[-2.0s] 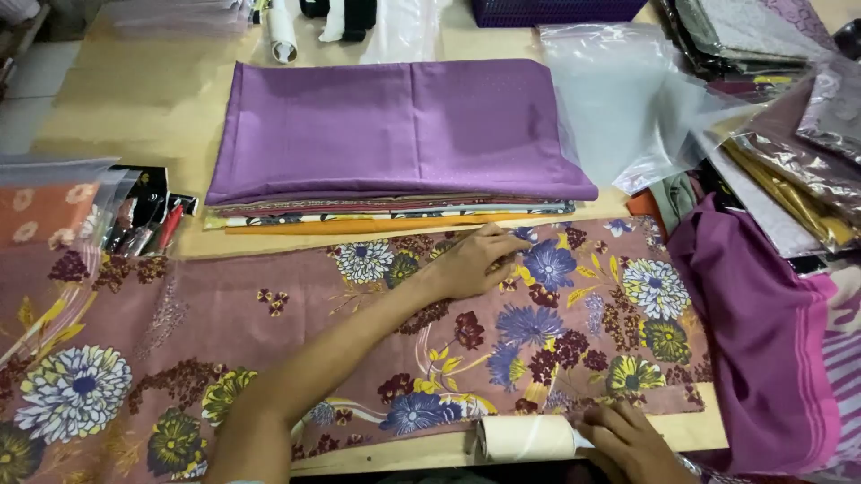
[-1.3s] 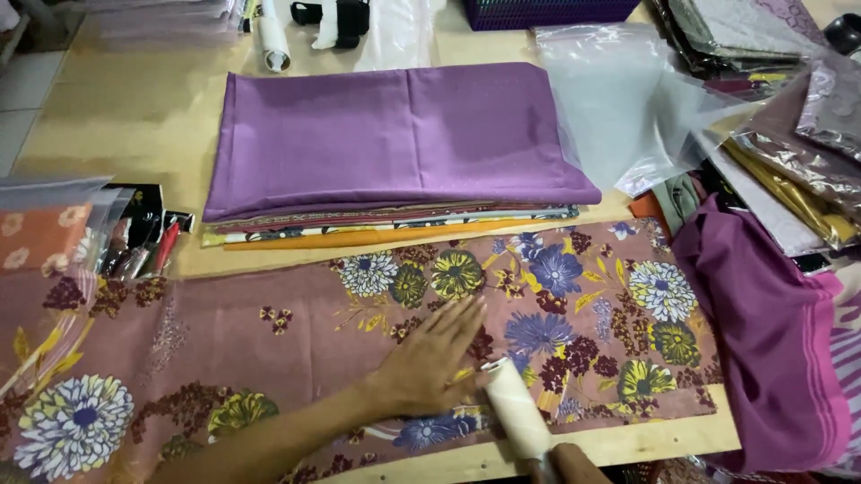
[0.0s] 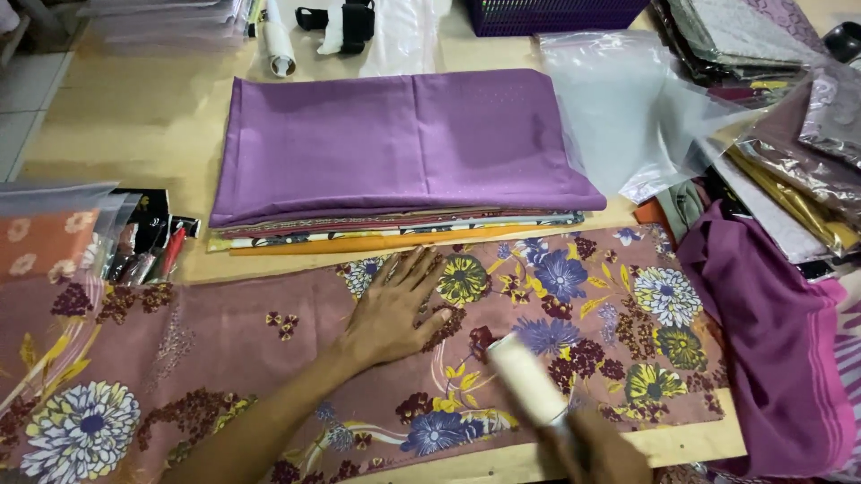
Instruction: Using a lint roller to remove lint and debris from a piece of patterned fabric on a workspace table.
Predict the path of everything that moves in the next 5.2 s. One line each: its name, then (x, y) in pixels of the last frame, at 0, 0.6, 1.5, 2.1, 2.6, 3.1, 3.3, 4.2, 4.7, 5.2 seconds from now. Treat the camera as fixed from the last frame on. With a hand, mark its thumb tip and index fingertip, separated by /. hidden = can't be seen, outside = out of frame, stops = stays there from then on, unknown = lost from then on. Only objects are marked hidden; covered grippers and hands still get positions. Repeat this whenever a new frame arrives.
white-handled lint roller: (538, 395) (690, 322) (677, 260) (557, 332) (693, 291) (525, 393) (581, 356) (667, 348) (709, 344) (588, 425)
left hand: (451, 312)/(447, 258) (439, 300)/(431, 261) (433, 310)/(430, 256) (466, 360)/(465, 300) (464, 362)/(464, 303) (484, 395)/(484, 320) (481, 398)/(486, 327) (488, 398)/(494, 329) (484, 411)/(495, 339) (513, 420)/(521, 340)
right hand: (549, 428)/(550, 419) (682, 354)/(696, 364) (676, 286)/(685, 298) (566, 373)/(574, 367) (688, 324)/(708, 343) (530, 421)/(535, 404) (586, 388)/(598, 389) unknown

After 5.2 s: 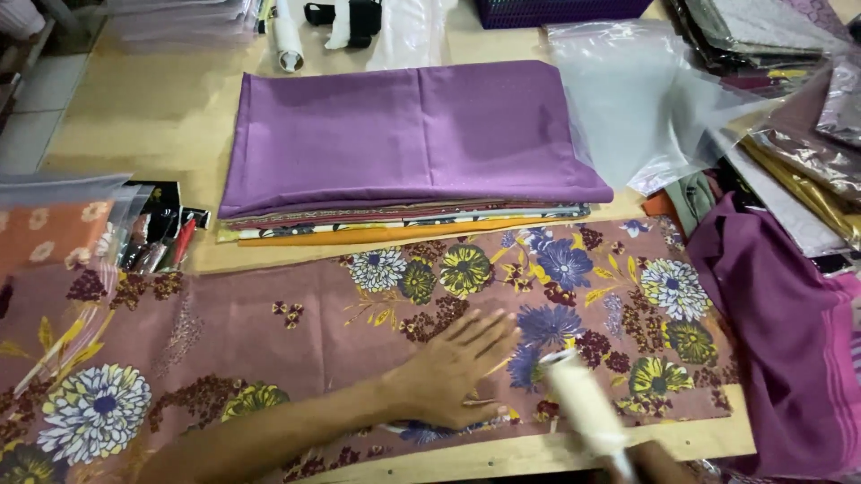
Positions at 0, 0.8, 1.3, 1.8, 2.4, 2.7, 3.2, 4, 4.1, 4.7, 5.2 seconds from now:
white-handled lint roller: (592, 419) (634, 326) (561, 287) (669, 247) (277, 329) (342, 288) (471, 254) (674, 262) (691, 264) (630, 359) (660, 260)
left hand: (510, 410)/(520, 332) (500, 350)/(512, 298) (452, 292)/(453, 239) (429, 296)/(431, 253) (253, 311)/(236, 261) (269, 302)/(251, 261) (287, 309)/(263, 267) (393, 320)/(383, 270) (393, 319)/(383, 270) (510, 404)/(523, 334) (539, 400)/(551, 336)
right hand: (640, 457)/(643, 450) (632, 371)/(650, 377) (577, 325)/(581, 324) (657, 279)/(669, 287) (303, 355)/(314, 328) (359, 326)/(377, 308) (467, 295)/(489, 291) (668, 294)/(682, 306) (684, 291)/(701, 311) (631, 397)/(650, 405) (654, 297)/(665, 289)

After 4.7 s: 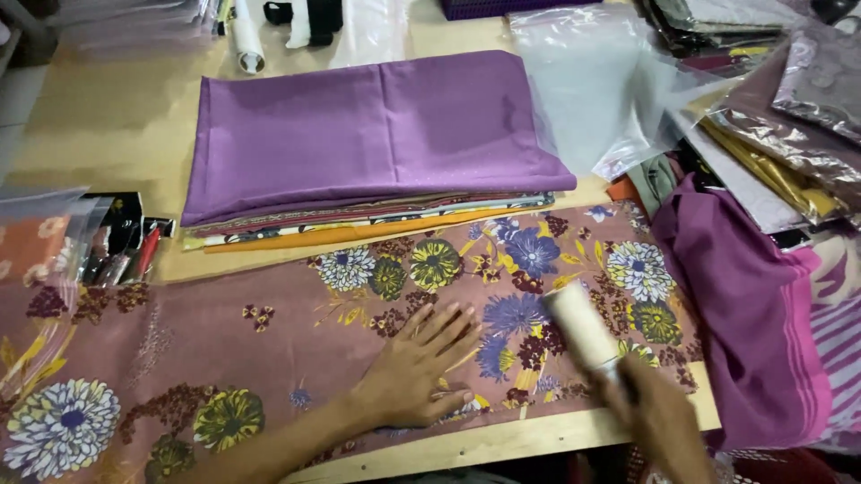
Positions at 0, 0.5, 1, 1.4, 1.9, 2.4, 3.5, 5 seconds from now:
white-handled lint roller: (592, 344) (615, 245) (574, 116) stops
mauve floral fabric: (288, 362) (288, 362) (288, 362) (288, 362) (288, 362) (286, 366) (293, 366) (399, 352)
left hand: (476, 395)/(485, 326) (503, 390)/(515, 326) (547, 359)/(562, 310) (552, 274)/(555, 232) (610, 235)/(590, 225) (632, 240)/(637, 236) (635, 205)/(636, 210) (766, 181)/(770, 164)
right hand: (598, 381)/(617, 388) (614, 282)/(626, 273) (570, 137)/(586, 137) (572, 277)/(577, 255) (629, 327)/(647, 301) (639, 320)/(669, 291) (681, 324)/(680, 296) outside

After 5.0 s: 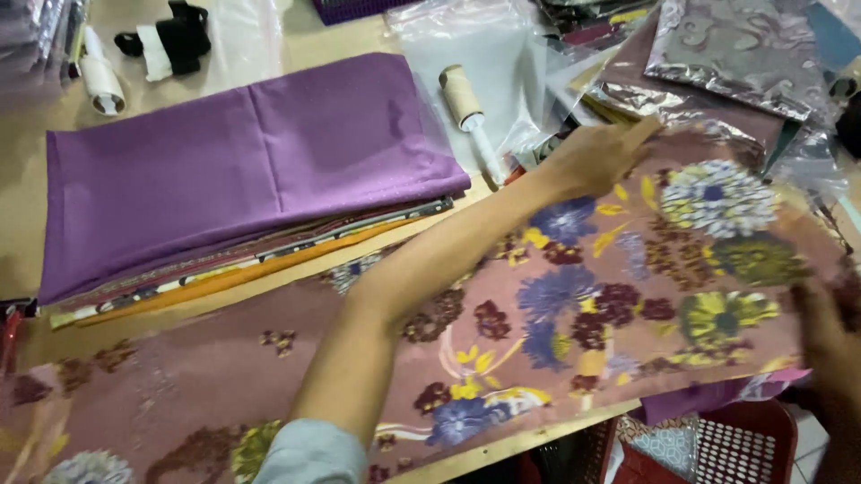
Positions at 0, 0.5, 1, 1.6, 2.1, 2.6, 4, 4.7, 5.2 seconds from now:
white-handled lint roller: (467, 110) (467, 110) (467, 110) (467, 110) (467, 110) (467, 110) (467, 110) (462, 117) (486, 102)
mauve floral fabric: (312, 397) (411, 357) (458, 344) (416, 366) (399, 372) (444, 362) stops
left hand: (655, 151)/(657, 132) (746, 101)/(796, 62) (720, 154)/(729, 119) (211, 390)/(198, 338) (53, 400)/(50, 366) (121, 401)/(103, 358) outside/(182, 437) (234, 389)/(218, 343) (136, 387)/(109, 351)

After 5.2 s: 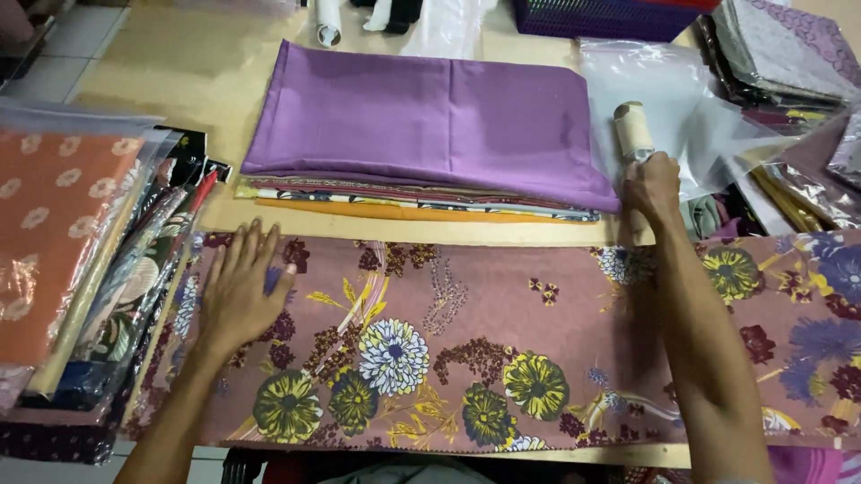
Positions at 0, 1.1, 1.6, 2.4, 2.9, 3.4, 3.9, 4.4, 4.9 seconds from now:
white-handled lint roller: (636, 142) (480, 344) (480, 344) (419, 345) (280, 309) (313, 361) (377, 411) (194, 392) (263, 402)
left hand: (294, 263)/(276, 227) (371, 375)/(357, 320) (237, 362)/(197, 330) (412, 414)/(385, 406) (280, 369)/(255, 371) (306, 431)/(278, 405) (374, 471)/(342, 475) (217, 446)/(176, 461) (270, 459)/(266, 479)
right hand: (626, 172)/(635, 176) (526, 413)/(516, 382) (619, 377)/(634, 330) (591, 373)/(604, 329) (593, 371)/(605, 330) (597, 369)/(607, 329) stops

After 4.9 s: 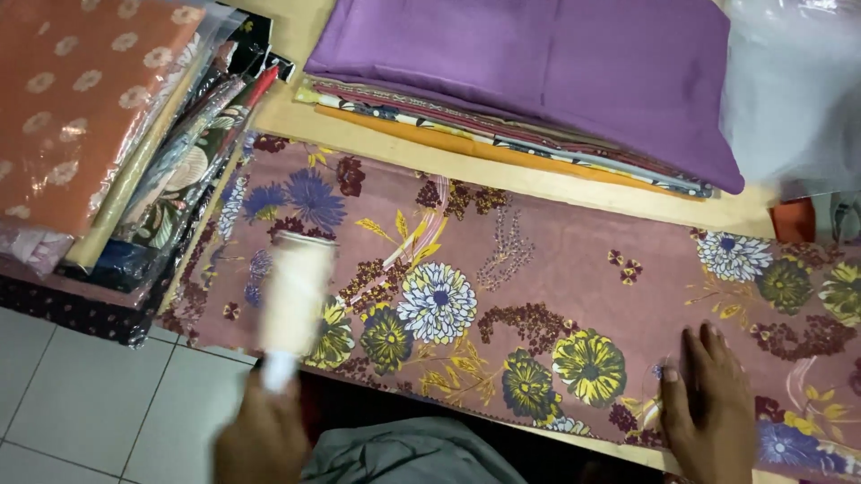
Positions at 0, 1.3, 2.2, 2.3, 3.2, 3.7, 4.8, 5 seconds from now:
white-handled lint roller: (291, 323) (206, 294) (392, 263) (349, 239) (463, 274) (360, 203) (514, 238) (490, 229)
left hand: (290, 380)/(284, 397) (209, 352)/(191, 382) (377, 310)/(343, 312) (345, 290)/(295, 282) (441, 315)/(415, 318) (360, 248)/(322, 267) (500, 279)/(473, 284) (473, 271)/(447, 281)
right hand: (669, 367)/(693, 324) (674, 368)/(688, 325) (665, 351)/(681, 310) (666, 352)/(680, 310) (641, 275)/(658, 222) stops

